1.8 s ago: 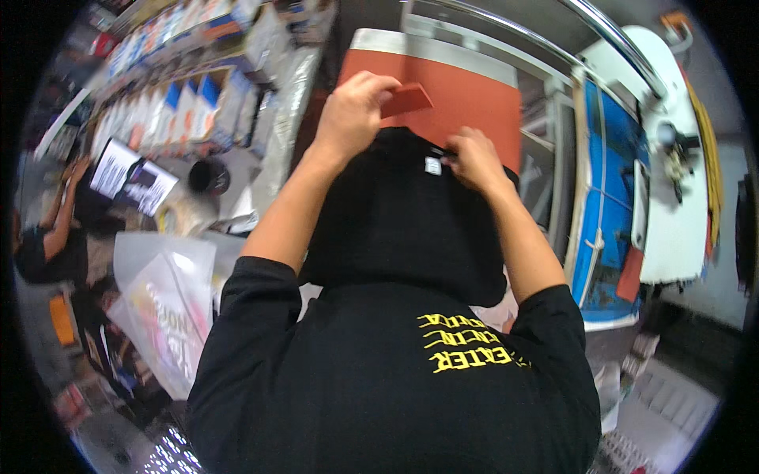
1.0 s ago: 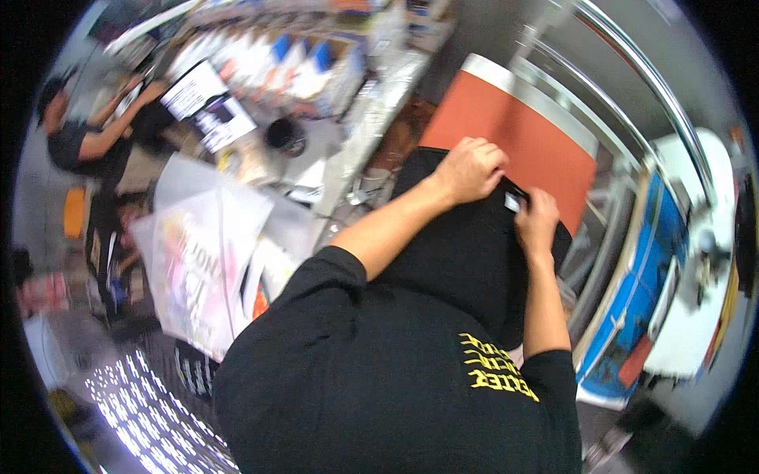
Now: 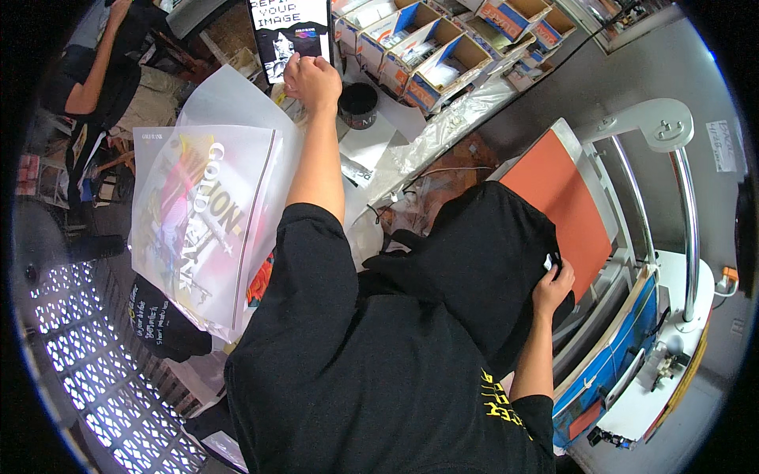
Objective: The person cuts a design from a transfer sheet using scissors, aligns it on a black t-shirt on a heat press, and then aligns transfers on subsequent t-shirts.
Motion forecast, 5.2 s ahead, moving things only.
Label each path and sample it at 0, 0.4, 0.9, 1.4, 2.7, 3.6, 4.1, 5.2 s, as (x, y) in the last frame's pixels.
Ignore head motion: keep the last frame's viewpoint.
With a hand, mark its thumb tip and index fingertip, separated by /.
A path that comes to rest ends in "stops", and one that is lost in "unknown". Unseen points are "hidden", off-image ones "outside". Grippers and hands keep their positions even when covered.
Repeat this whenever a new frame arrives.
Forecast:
plain black t-shirt: (486, 263) (486, 263) (486, 263) (486, 263) (478, 286) (473, 281) (473, 279) (475, 269)
left hand: (319, 59)/(315, 61) (318, 61)/(314, 63) (317, 65)/(300, 53) (322, 64)/(313, 42) (523, 247)/(530, 241) (535, 235)/(537, 226) (517, 255)/(542, 238) (327, 97)/(324, 92)

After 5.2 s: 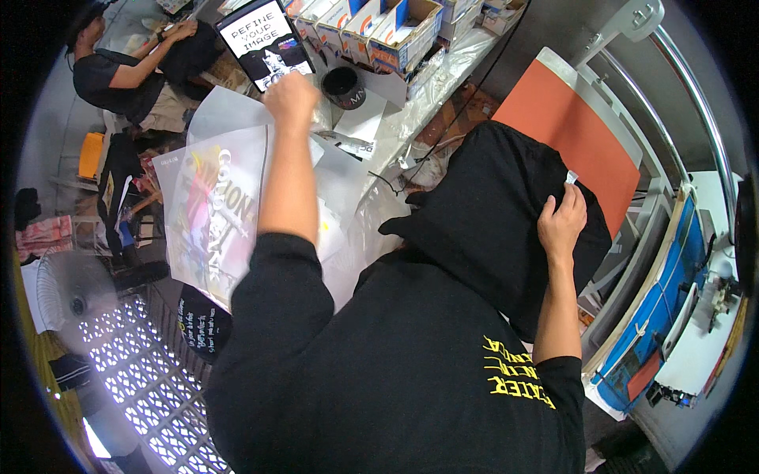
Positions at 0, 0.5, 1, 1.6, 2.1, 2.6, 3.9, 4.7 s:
plain black t-shirt: (498, 219) (498, 219) (498, 219) (508, 229) (516, 225) stops
small grey neck label transfer: hidden hidden hidden (544, 234) (562, 191) stops
left hand: (306, 90)/(303, 87) (279, 98)/(274, 95) (408, 151)/(410, 148) (537, 166)/(557, 168) (530, 198)/(535, 191) (530, 202)/(543, 192) (530, 202)/(543, 195) (487, 155)/(491, 153)
right hand: (552, 196)/(568, 182) (550, 197)/(567, 182) (531, 241)/(526, 245) (549, 241)/(545, 249) (558, 216)/(570, 216) (548, 225)/(558, 211) (548, 224)/(557, 213) (660, 373)/(659, 379)

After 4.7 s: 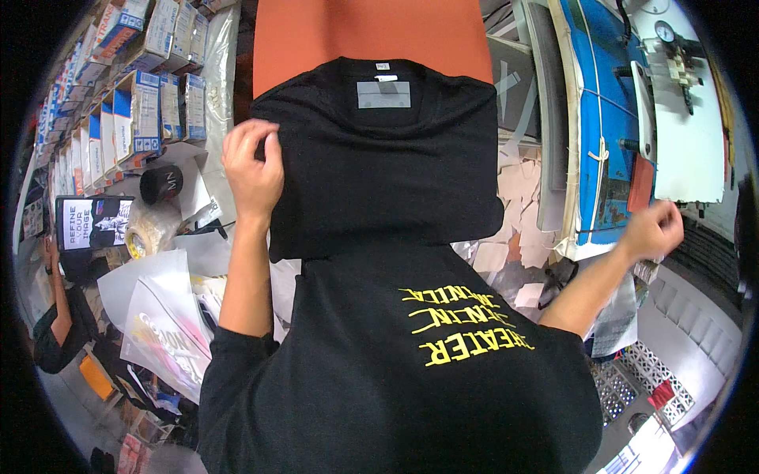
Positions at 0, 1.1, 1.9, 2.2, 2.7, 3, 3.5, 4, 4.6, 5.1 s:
blue and white sliding heat press head: (646, 118) (556, 108) (425, 58) stops
left hand: (276, 135)/(278, 129) (268, 177)/(260, 162) (262, 295)/(259, 281) (383, 391)/(403, 343) (432, 426)/(454, 376) (388, 362)/(415, 323) (402, 342)/(410, 297) (403, 336)/(393, 329) (412, 424)/(415, 430) (412, 426)/(415, 432)
right hand: (658, 192)/(661, 197) (569, 203)/(663, 208) (364, 389)/(358, 383) (379, 451)/(356, 447) (438, 453)/(419, 451) (403, 456)/(382, 446) (373, 384)/(365, 381) (391, 406)/(384, 406) (418, 423)/(413, 423) (412, 306)/(406, 295)

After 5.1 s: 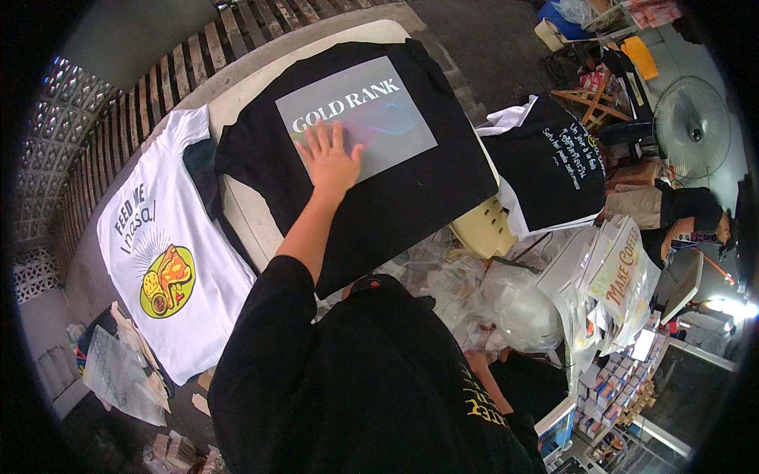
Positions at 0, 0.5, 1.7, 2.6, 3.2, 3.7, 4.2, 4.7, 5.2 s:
black t-shirt with Gold Rank transfers: (362, 160) (362, 165) (493, 362) outside outside outside outside outside outside
left hand: (359, 151)/(339, 127) (285, 142)/(263, 127) (547, 375)/(509, 354) outside outside outside outside outside/(475, 470) (470, 451)/(462, 446)
right hand: (456, 355)/(458, 354) (447, 311)/(449, 309) (494, 448)/(509, 437) outside outside outside outside outside outside

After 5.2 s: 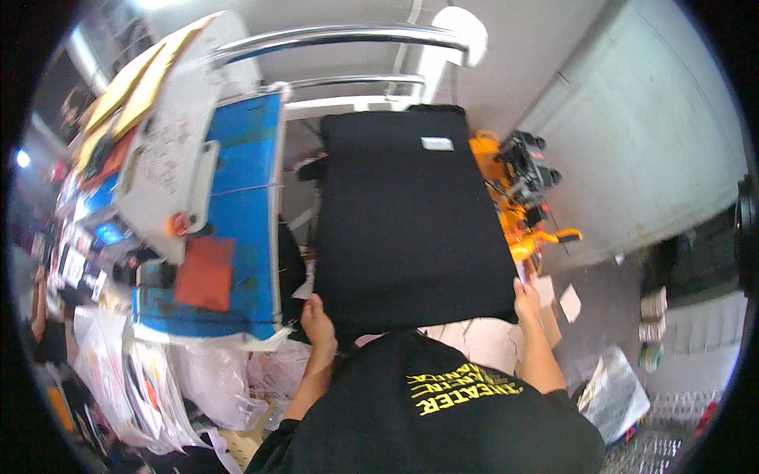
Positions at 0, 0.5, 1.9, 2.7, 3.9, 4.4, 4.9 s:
black t-shirt with Gold Rank transfers: (406, 225) (411, 218) (411, 218) (401, 229) (421, 211) (395, 127) (421, 123)
yellow foam pad: (125, 83) (125, 83) outside (513, 281) (568, 235) (476, 216) (432, 156)
left hand: (313, 294)/(323, 294) (291, 356)/(293, 328) outside (342, 335)/(342, 343) (472, 188)/(465, 180) (476, 7)/(456, 13) (506, 32)/(477, 31)
right hand: (516, 281)/(517, 285) (501, 252)/(506, 249) (447, 235)/(446, 236) (519, 289)/(515, 284) (569, 242)/(564, 230) (468, 217)/(460, 215) (418, 153)/(413, 154)

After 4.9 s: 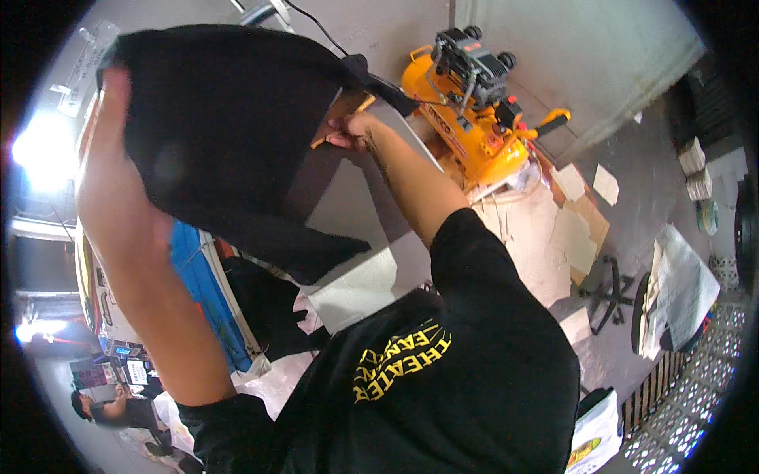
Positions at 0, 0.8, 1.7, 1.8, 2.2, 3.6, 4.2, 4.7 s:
blue and white sliding heat press head: (178, 296) (178, 296) (178, 296) (178, 296) (178, 296) (175, 261) (252, 217) (319, 160)
black t-shirt with Gold Rank transfers: (231, 136) (355, 187) (346, 207) (344, 206) (330, 199) (326, 206) stops
left hand: (115, 79)/(144, 67) (290, 277)/(302, 274) (289, 274)/(253, 257) (287, 285)/(257, 264) (310, 315)/(281, 298) (207, 334)/(188, 334) (202, 370)/(200, 367) (195, 324)/(192, 321)
right hand: (328, 121)/(326, 124) (481, 214)/(473, 216) (515, 255)/(507, 248) (513, 256)/(506, 251) (434, 154)/(444, 142) (353, 189)/(348, 173) (243, 251)/(260, 207) (339, 178)/(383, 129)

